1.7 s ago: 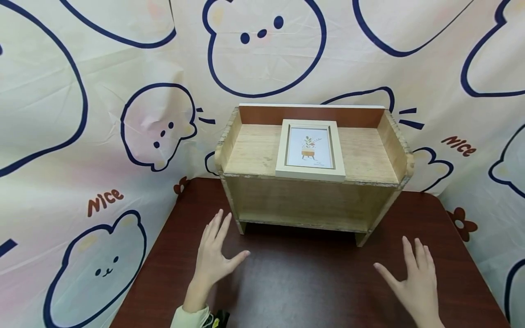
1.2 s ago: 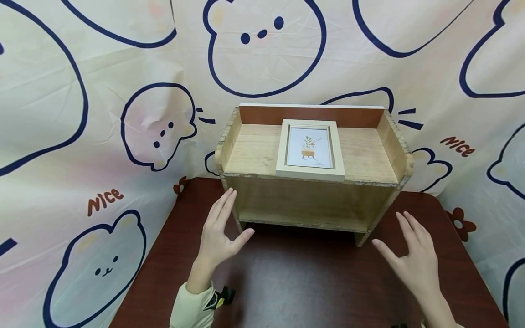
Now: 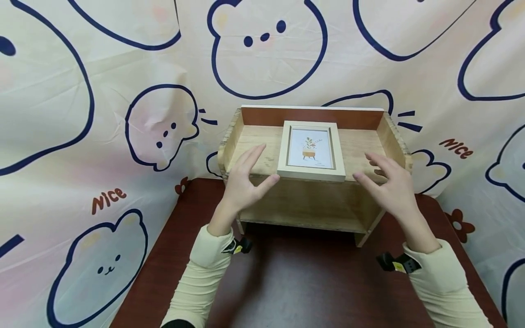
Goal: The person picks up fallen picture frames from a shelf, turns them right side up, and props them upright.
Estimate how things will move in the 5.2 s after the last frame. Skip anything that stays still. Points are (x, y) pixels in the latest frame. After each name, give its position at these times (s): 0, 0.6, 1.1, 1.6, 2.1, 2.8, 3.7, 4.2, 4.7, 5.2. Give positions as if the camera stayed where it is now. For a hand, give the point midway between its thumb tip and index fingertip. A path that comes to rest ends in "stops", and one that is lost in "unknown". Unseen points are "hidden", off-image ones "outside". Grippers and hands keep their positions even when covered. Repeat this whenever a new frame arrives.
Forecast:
cream picture frame with plant print: (311, 149) (311, 149) (311, 149) (311, 149) (311, 149) (313, 149) (313, 142) (315, 139) (316, 132) (317, 128)
left hand: (268, 158) (276, 137) (273, 132) (279, 139) (285, 149) (285, 147) (282, 138) (283, 135) (283, 133) (283, 131)
right hand: (355, 163) (348, 140) (341, 137) (332, 144) (327, 152) (329, 153) (330, 147) (333, 138) (338, 130) (338, 130)

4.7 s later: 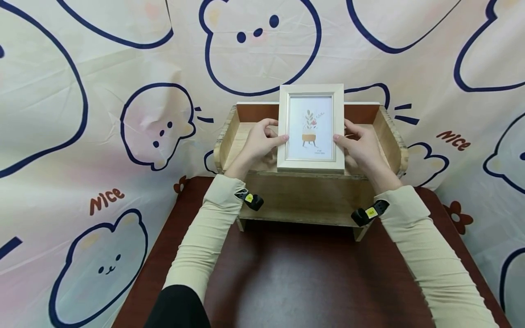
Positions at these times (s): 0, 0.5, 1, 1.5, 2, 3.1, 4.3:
cream picture frame with plant print: (311, 128) (312, 123) (314, 119) (314, 116) stops
right hand: (333, 126) (334, 125) (333, 123) (334, 121) (335, 122) (335, 121) (332, 114)

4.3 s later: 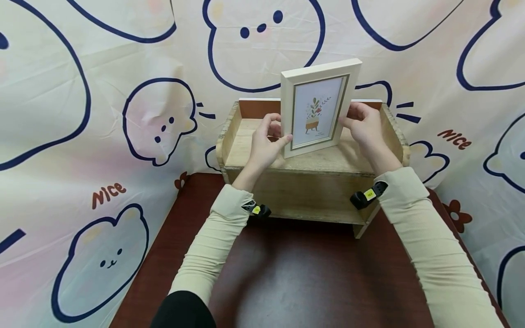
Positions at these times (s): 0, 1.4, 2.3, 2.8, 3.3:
left hand: (282, 128) (283, 129) (286, 131) (287, 131) (286, 119)
right hand: (335, 111) (337, 63) (329, 60) stops

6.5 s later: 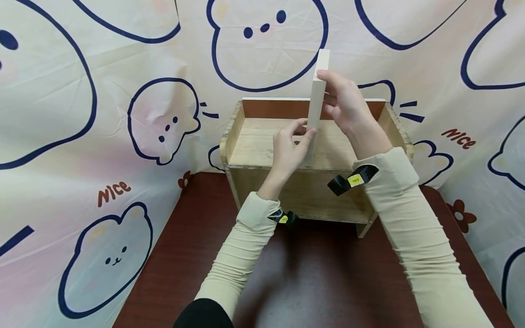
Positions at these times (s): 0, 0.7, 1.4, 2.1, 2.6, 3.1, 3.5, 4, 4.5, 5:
cream picture frame with plant print: (316, 108) (313, 108) (311, 108) (312, 107) (312, 107) (311, 107) (312, 107) (311, 108) (310, 107) (304, 107)
left hand: (308, 125) (303, 127) (296, 127) (296, 130) (289, 127) (282, 123) (281, 122) (272, 127) (269, 136) (265, 138)
right hand: (311, 74) (310, 73) (310, 72) (310, 74) (310, 74) (309, 74) (309, 74) (310, 72) (307, 73) (296, 77)

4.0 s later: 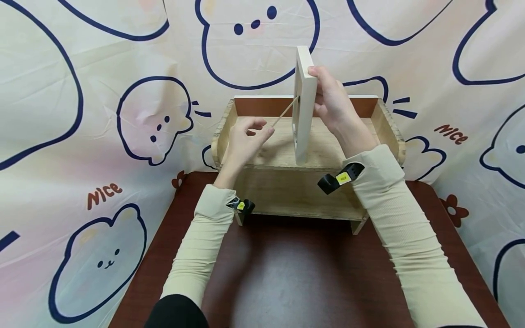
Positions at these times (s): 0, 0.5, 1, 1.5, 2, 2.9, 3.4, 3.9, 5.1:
cream picture frame with plant print: (304, 106) (302, 105) (296, 105) (288, 107) (283, 108) stops
left hand: (264, 126) (261, 135) (257, 137) (253, 139) (252, 142) (251, 143) (253, 138) (275, 133) (275, 127)
right hand: (300, 69) (298, 71) (286, 74) (274, 75) (263, 81) (262, 78) (277, 85) (284, 89) (280, 94)

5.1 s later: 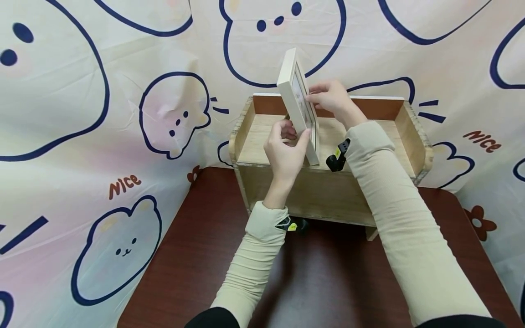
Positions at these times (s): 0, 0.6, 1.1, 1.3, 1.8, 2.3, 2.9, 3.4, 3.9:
cream picture frame with plant print: (300, 108) (303, 107) (305, 105) (306, 105) (308, 104) (310, 105) stops
left hand: (296, 127) (291, 125) (289, 123) (288, 122) (285, 120) (284, 118) (282, 114) (284, 124) (283, 124)
right hand: (301, 93) (310, 96) (315, 97) (317, 97) (322, 97) (329, 98) (334, 102) stops

